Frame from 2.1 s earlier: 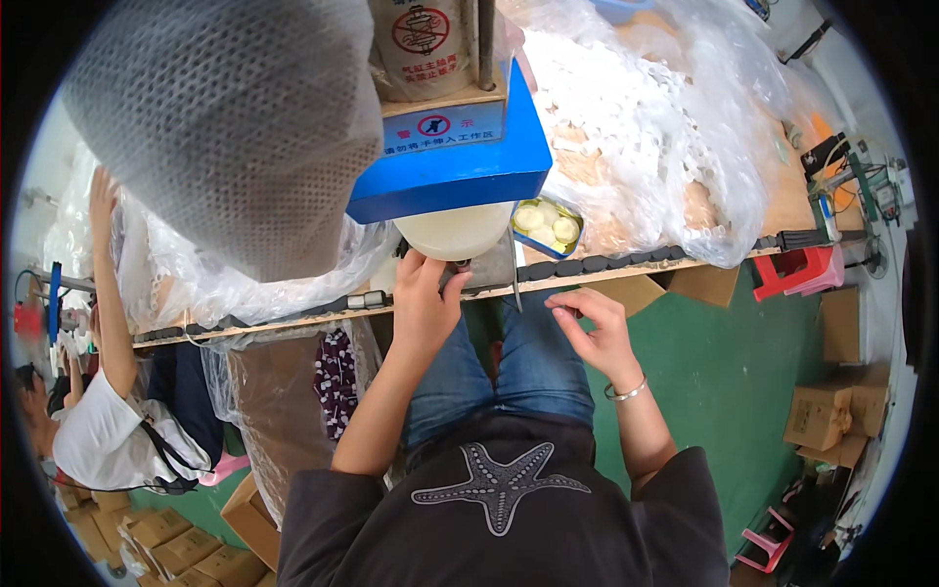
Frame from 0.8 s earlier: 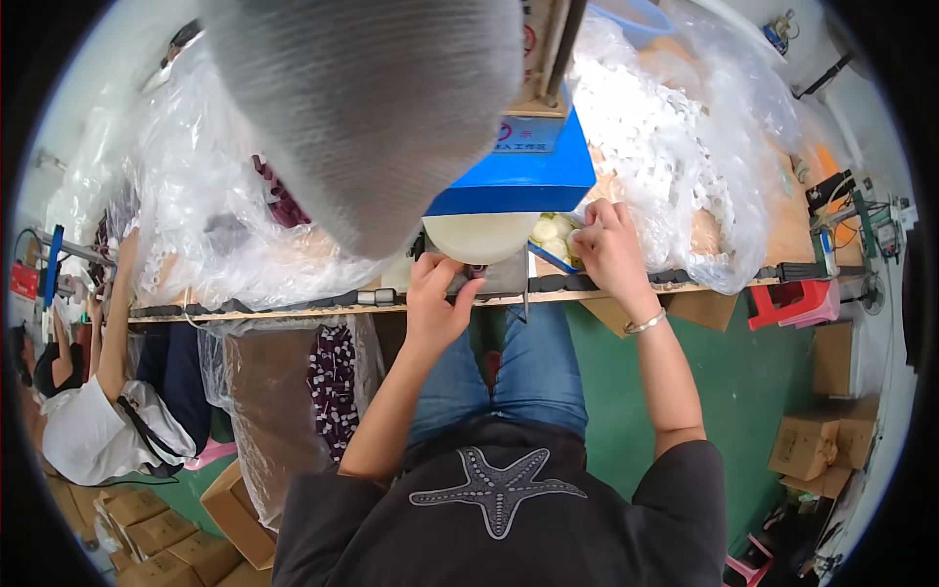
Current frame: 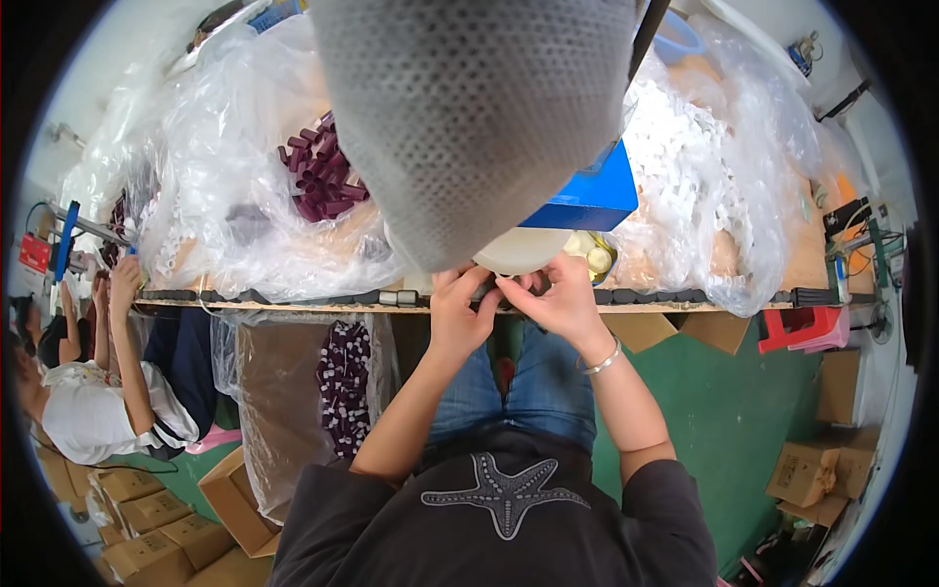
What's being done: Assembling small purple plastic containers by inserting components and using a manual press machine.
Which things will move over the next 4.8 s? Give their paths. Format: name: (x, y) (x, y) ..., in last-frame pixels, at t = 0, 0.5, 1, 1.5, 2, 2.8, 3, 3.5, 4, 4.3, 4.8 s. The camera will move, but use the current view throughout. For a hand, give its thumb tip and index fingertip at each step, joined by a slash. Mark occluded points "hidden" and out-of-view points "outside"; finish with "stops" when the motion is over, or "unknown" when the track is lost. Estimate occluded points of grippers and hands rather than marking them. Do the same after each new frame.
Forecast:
purple plastic tube: (499, 282) (496, 280) (492, 278) (339, 380) hidden hidden hidden hidden hidden hidden hidden
purple plastic tube: hidden hidden hidden hidden hidden (399, 241) (411, 258) (429, 273) (447, 289) (423, 275) (390, 257)
small white plastic insert: (505, 274) (499, 274) (494, 274) (350, 374) hidden hidden hidden hidden hidden hidden hidden
small white plastic insert: hidden hidden hidden (616, 178) hidden hidden hidden hidden (503, 281) (532, 315) hidden
left hand: (492, 291)/(494, 267) (470, 314)/(455, 284) (494, 288)/(490, 259) (348, 392)/(340, 383) (346, 268)/(346, 259) (408, 249)/(392, 221) (426, 271)/(410, 238) (435, 275)/(417, 240) (454, 288)/(442, 253) (382, 274)/(368, 249) (351, 259)/(339, 242)
right hand: (503, 282)/(511, 262) (551, 353)/(563, 309) (637, 222)/(639, 212) (612, 189)/(617, 176) (619, 186)/(620, 182) (498, 287)/(509, 279) (496, 288)/(506, 279) (504, 288)/(513, 283) (501, 289)/(510, 275) (531, 331)/(533, 328) (636, 355)/(640, 357)

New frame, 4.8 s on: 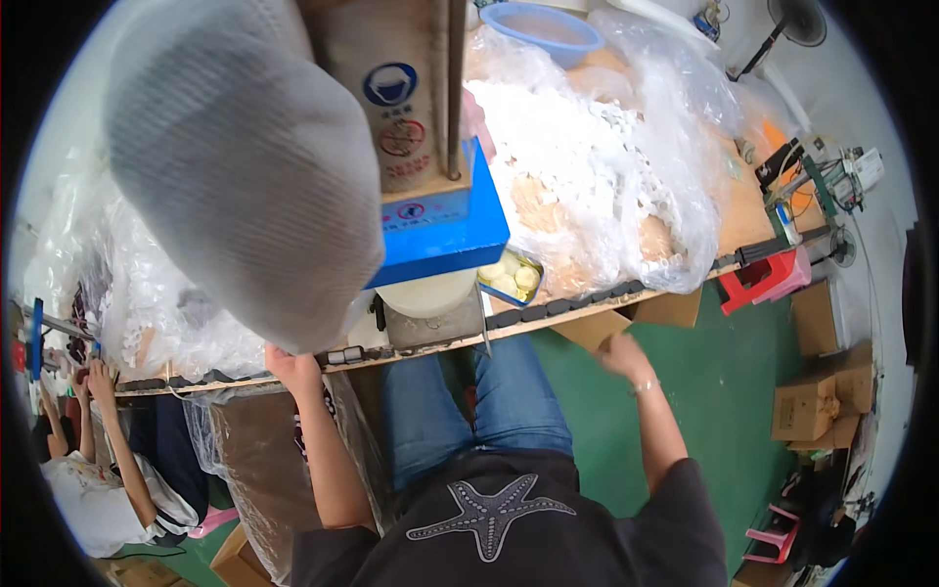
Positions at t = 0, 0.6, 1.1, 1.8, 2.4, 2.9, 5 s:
purple plastic tube: (329, 316) (300, 305) (300, 309) (315, 313) (318, 324) (387, 315) (432, 319)
left hand: (297, 324)/(283, 310) (311, 312)/(299, 296) (311, 315)/(300, 300) (326, 320)/(311, 298) (333, 330)/(316, 307) (407, 324)/(391, 298) (441, 323)/(433, 306)
right hand: (591, 353)/(596, 354) (446, 574)/(431, 585) (510, 214)/(501, 210) (512, 200)/(503, 191) (439, 319)/(442, 313) (442, 324)/(444, 311) (519, 280)/(516, 273)

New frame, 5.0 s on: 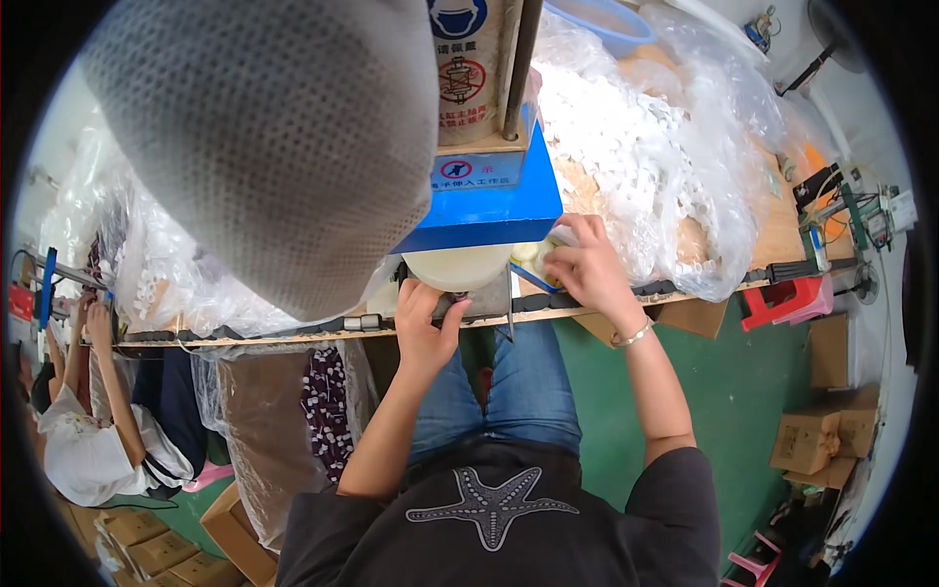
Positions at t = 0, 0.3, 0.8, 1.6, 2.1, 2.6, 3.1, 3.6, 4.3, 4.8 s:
purple plastic tube: (456, 296) (456, 298) (455, 298) (453, 294) (318, 390) hidden hidden hidden hidden hidden
small white plastic insert: (562, 236) (556, 240) (462, 293) (457, 287) (320, 380) hidden hidden hidden hidden hidden
clear plastic bag of purple tubes: (242, 301) (242, 301) (242, 301) (242, 301) (242, 301) (242, 301) (265, 191) (274, 182) (248, 206) (280, 225)
left hand: (465, 302)/(458, 283) (463, 301)/(455, 282) (461, 302)/(455, 281) (465, 304)/(451, 279) (330, 395)/(315, 384) (202, 169)/(159, 174) (172, 152)/(181, 145) (269, 110)/(274, 67) (223, 130)/(214, 98) (196, 184)/(196, 171)
right hand: (550, 267)/(548, 260) (555, 259)/(555, 257) (461, 296)/(470, 274) (542, 354)/(543, 339) (552, 339)/(550, 334) (377, 388)/(357, 381) (322, 358)/(300, 314) (325, 370)/(309, 318) (254, 146)/(271, 98) (327, 178)/(357, 145)

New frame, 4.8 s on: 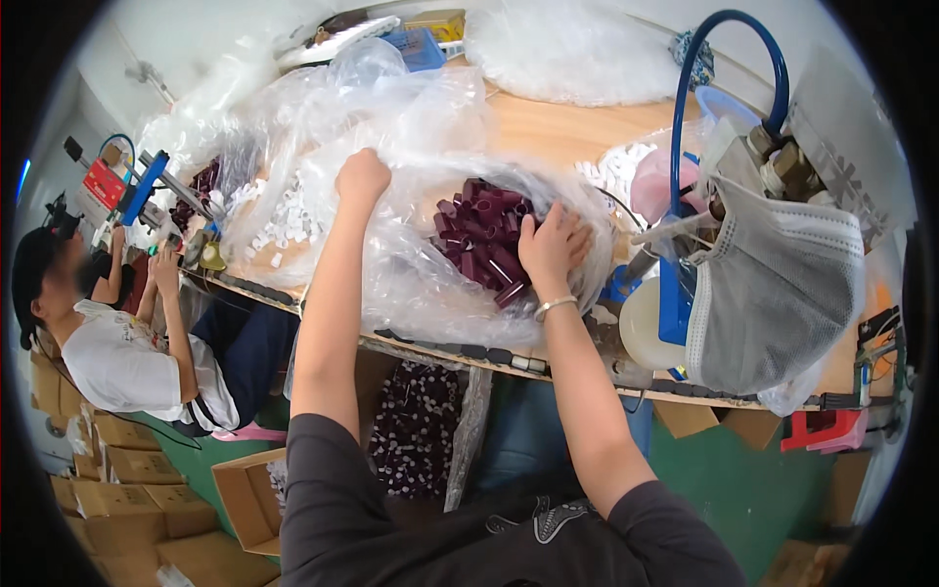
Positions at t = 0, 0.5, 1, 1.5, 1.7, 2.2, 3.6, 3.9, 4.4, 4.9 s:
purple plastic tube: hidden hidden hidden hidden hidden hidden (487, 287) (494, 296) (522, 309) (613, 361)
clear plastic bag of purple tubes: (469, 247) (475, 234) (472, 238) (464, 242) (472, 242) (497, 261) stops
left hand: (380, 167)/(380, 154) (393, 188)/(368, 166) (429, 227)/(400, 173) (438, 263)/(423, 213) (428, 283)/(416, 241) (470, 284)/(477, 264) (495, 299)/(487, 274) (503, 304)/(495, 278) (525, 321)/(530, 299) (622, 369)/(620, 350)
right hand: (519, 220)/(553, 201) (463, 321)/(493, 266) (474, 322)/(501, 268) (468, 325)/(493, 275) (479, 324)/(510, 276) (625, 462)/(631, 434) (614, 366)/(626, 362) (613, 366)/(626, 365) (619, 369)/(624, 357) (629, 441)/(634, 425)

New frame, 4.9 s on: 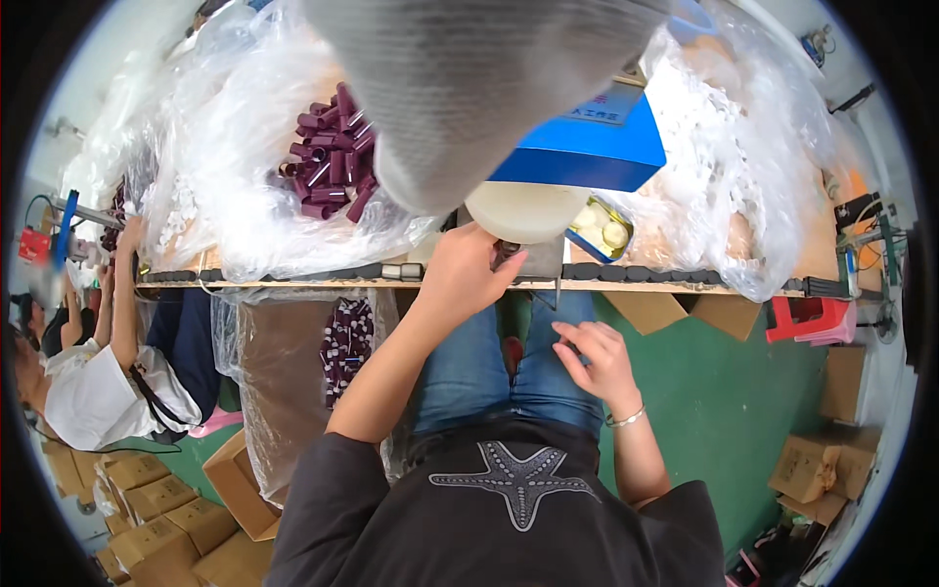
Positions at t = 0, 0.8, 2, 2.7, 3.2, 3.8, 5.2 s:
purple plastic tube: (505, 249) (509, 254) (514, 253) (517, 244) (533, 246) (502, 254) (512, 251)
left hand: (519, 258)/(510, 235) (530, 257)/(507, 247) (526, 259)/(518, 237) (543, 258)/(523, 228) (558, 263)/(539, 233) (522, 262)/(511, 234) (525, 263)/(514, 235)
right hand: (559, 347)/(560, 327) (539, 360)/(539, 350) (548, 374)/(547, 366) (497, 363)/(495, 358) (488, 379)/(485, 374) (766, 224)/(766, 217) (618, 231)/(625, 230)

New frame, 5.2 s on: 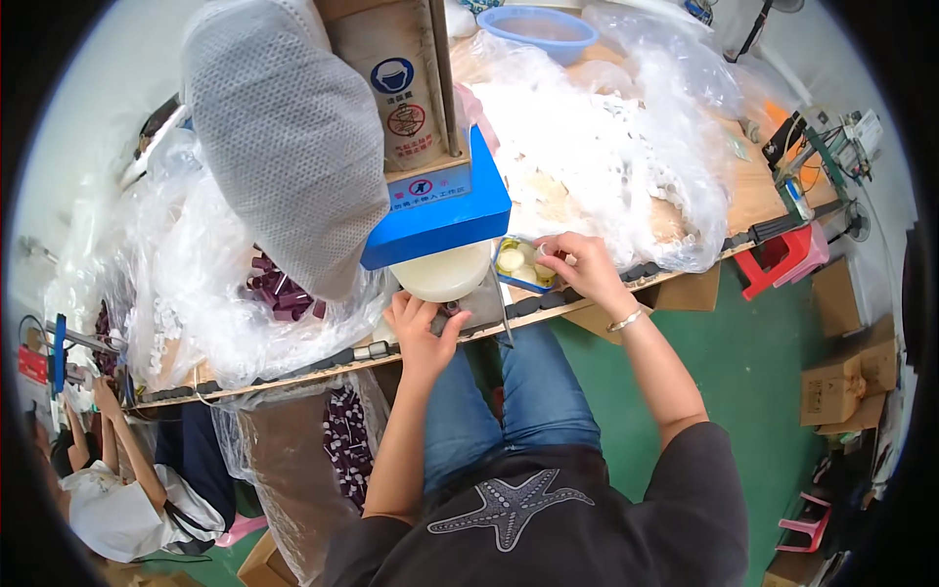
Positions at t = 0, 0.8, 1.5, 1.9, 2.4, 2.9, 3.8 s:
small white plastic insert: (538, 252) (515, 268) (451, 301) (450, 303) (450, 303) (434, 300) hidden
left hand: (468, 315)/(451, 294) (468, 315)/(451, 296) (462, 316)/(452, 295) (450, 347)/(424, 319) (449, 324)/(433, 297) (441, 317)/(431, 300) (328, 308)/(319, 292)
right hand: (542, 260)/(548, 257) (525, 271)/(523, 271) (452, 309)/(455, 297) (525, 350)/(524, 312) (576, 284)/(573, 273) (539, 193)/(539, 192) (455, 312)/(459, 302)

